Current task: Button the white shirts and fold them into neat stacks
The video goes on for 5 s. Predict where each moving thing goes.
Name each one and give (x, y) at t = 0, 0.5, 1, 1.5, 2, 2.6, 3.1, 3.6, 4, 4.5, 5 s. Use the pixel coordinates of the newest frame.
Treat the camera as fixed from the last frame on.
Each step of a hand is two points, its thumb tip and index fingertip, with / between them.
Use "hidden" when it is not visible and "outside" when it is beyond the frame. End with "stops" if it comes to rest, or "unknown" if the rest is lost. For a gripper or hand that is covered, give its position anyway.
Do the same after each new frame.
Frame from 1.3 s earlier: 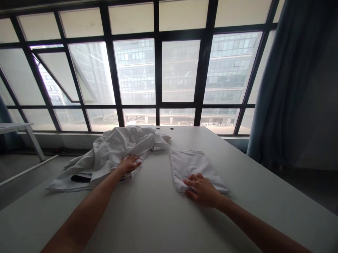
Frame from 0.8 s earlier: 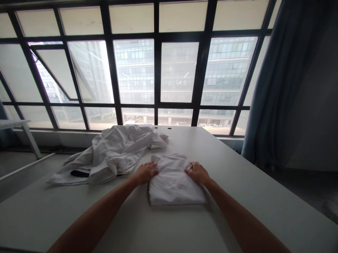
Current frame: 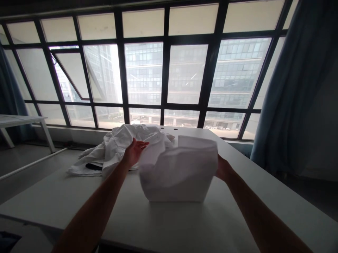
white button-up shirt: (178, 169) (175, 203) (179, 204) (179, 206) (177, 205) (178, 211) stops
left hand: (136, 139)/(146, 145) (173, 186)/(171, 184) (151, 176)/(153, 175) (158, 190)/(160, 189) (107, 133)/(111, 135) (171, 183)/(172, 181) (173, 179)/(172, 182) (173, 182)/(173, 185) (171, 181)/(173, 183) stops
right hand: (209, 150)/(197, 157) (174, 189)/(171, 181) (210, 176)/(204, 173) (175, 185)/(175, 184) (230, 155)/(232, 155) (175, 180)/(177, 182) (178, 180)/(179, 184) (177, 181)/(177, 186) (177, 179)/(177, 183) (177, 179)/(179, 183) (175, 177)/(177, 182)

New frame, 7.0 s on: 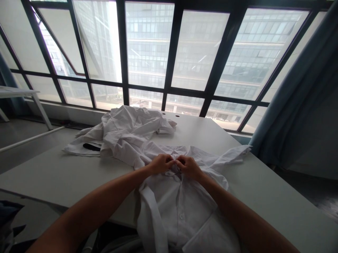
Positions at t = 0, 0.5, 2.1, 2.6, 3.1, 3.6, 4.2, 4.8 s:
white button-up shirt: (180, 198) (180, 198) (119, 128) (131, 129) (126, 129) stops
right hand: (176, 162)/(176, 165) (179, 164)/(178, 167) (177, 132)/(180, 135) (168, 129)/(166, 122) (186, 160)/(181, 152) (181, 164)/(179, 162) (182, 167)/(179, 161) (182, 168)/(179, 161)

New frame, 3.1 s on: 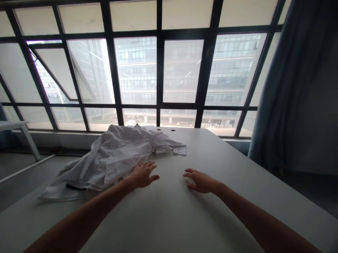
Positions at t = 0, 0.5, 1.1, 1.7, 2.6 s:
left hand: (158, 177)/(158, 167) (164, 190)/(164, 182) (163, 193)/(164, 184) (163, 193)/(163, 184) (127, 165)/(127, 161)
right hand: (189, 187)/(182, 177) (183, 195)/(181, 190) (185, 198)/(181, 190) stops

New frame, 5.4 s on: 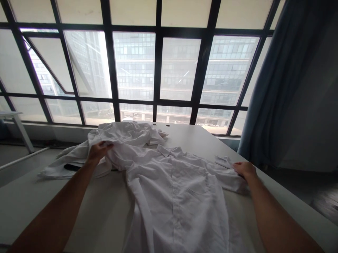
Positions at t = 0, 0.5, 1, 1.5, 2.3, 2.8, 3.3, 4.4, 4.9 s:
white button-up shirt: (175, 200) (179, 204) (176, 209) (173, 186) (170, 177) stops
left hand: (110, 144)/(106, 143) (115, 142)/(115, 135) unknown
right hand: (236, 165)/(235, 165) (209, 160)/(208, 157) (193, 164)/(204, 173) (178, 154)/(181, 155) (165, 153)/(169, 154) (167, 154)/(169, 156) (169, 155)/(169, 156) (170, 153)/(169, 153) (167, 153)/(169, 155)

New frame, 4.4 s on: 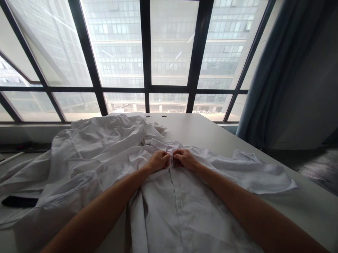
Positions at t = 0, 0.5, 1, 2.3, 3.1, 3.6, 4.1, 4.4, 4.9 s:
white button-up shirt: (178, 200) (178, 199) (179, 201) (175, 194) (180, 203) (179, 205) stops
left hand: (171, 155)/(170, 161) (172, 155)/(171, 160) (171, 154)/(169, 163) (163, 150)/(163, 145) (167, 155)/(166, 158) (172, 158)/(168, 162) stops
right hand: (174, 157)/(173, 158) (170, 158)/(172, 159) (171, 158)/(171, 160) (168, 148)/(173, 141) (170, 160)/(173, 163) (171, 159)/(172, 161) stops

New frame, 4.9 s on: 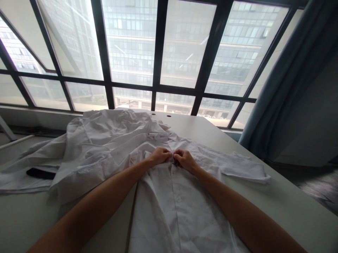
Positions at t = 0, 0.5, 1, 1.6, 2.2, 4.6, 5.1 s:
white button-up shirt: (177, 197) (177, 196) (177, 196) (177, 195) (177, 208) (171, 181) hidden
left hand: (172, 155)/(170, 159) (174, 153)/(172, 159) (173, 153)/(171, 158) (170, 154)/(170, 151) (165, 168)/(163, 158) (72, 165)/(80, 156) unknown
right hand: (174, 156)/(174, 157) (171, 156)/(172, 157) (173, 155)/(173, 157) (172, 155)/(173, 157) (168, 169)/(166, 170) (263, 154)/(264, 149) (201, 184)/(192, 174)

